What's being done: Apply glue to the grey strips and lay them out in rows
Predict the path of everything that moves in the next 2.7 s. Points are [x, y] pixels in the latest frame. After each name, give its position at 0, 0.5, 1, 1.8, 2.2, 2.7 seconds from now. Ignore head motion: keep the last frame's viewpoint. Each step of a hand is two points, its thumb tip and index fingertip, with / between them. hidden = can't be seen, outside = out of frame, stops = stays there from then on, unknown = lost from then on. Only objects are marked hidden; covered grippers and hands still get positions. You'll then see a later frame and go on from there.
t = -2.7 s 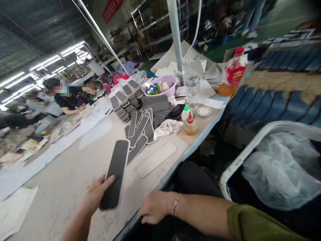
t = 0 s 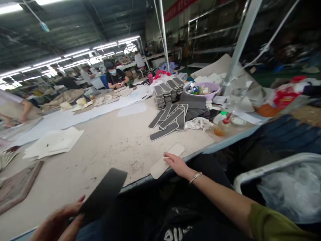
dark grey strip: hidden [154, 165] [166, 160] stops
right hand: [165, 159]/[163, 154] [178, 144]/[175, 145] [183, 146]/[182, 143] [183, 147]/[183, 147] stops

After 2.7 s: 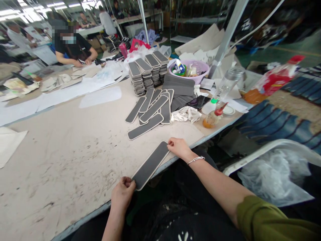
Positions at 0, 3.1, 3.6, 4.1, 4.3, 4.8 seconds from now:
dark grey strip: [150, 165] [151, 161] [151, 154] [150, 141] [139, 112] [142, 108]
left hand: [133, 180]/[130, 182] [156, 172]/[147, 156] [146, 165]/[141, 154] [146, 140]/[145, 141] [142, 113]/[139, 114] [145, 105]/[139, 105]
right hand: [170, 146]/[169, 146] [147, 152]/[144, 141] [151, 136]/[148, 126] [168, 112]/[169, 106] [166, 114]/[170, 106] [164, 113]/[170, 106]

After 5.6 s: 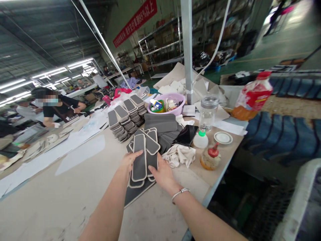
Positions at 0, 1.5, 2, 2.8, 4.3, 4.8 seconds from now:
grey strip with beige border: [135, 191] [135, 191] [130, 228] hidden hidden hidden
small stack of bordered grey strips: hidden [125, 232] outside outside outside outside
grey strip with beige border: hidden [125, 185] [125, 185] [122, 196] hidden hidden
left hand: [144, 152]/[142, 153] [120, 217]/[121, 211] [117, 232]/[114, 231] outside outside outside
right hand: [152, 167]/[157, 153] [146, 201]/[144, 193] [138, 237]/outside [133, 208]/[132, 199] outside outside

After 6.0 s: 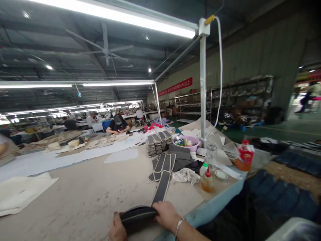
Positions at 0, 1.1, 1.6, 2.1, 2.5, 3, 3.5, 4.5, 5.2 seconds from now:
small stack of bordered grey strips: [139, 216] [138, 193] [139, 156] [143, 153] stops
grey strip with beige border: [161, 188] [161, 188] [161, 188] [161, 188] [160, 194] [167, 170] [168, 172] hidden hidden
thick stack of bordered grey strips: [164, 165] [164, 165] [164, 165] [164, 165] [164, 165] [163, 163] [160, 166] [145, 172] [146, 166]
left hand: [116, 213]/[122, 214] [136, 189]/[135, 191] [141, 149]/[140, 151] [143, 149]/[142, 151] [156, 166]/[153, 167] [158, 162]/[155, 164] [160, 162]/[159, 165] [146, 173]/[146, 173] [144, 164]/[142, 168]
right hand: [156, 220]/[154, 214] [141, 195]/[140, 188] unknown

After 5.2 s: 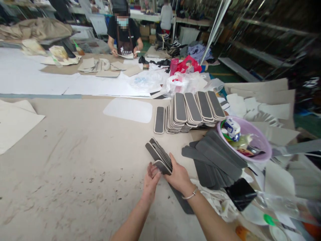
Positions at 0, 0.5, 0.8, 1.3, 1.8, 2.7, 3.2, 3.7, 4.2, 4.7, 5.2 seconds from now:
thick stack of bordered grey strips: [161, 159] [156, 167] [157, 175] [153, 156] [153, 130] [160, 121] [162, 121] [159, 121] stops
left hand: [161, 172]/[155, 163] [160, 163]/[156, 154] [162, 168]/[156, 156] [152, 157]/[149, 149] [157, 123]/[156, 121] [159, 113]/[156, 113] [163, 120]/[155, 117] [157, 119]/[156, 118] [159, 117]/[154, 116] [168, 116]/[158, 104] [166, 116]/[157, 105]

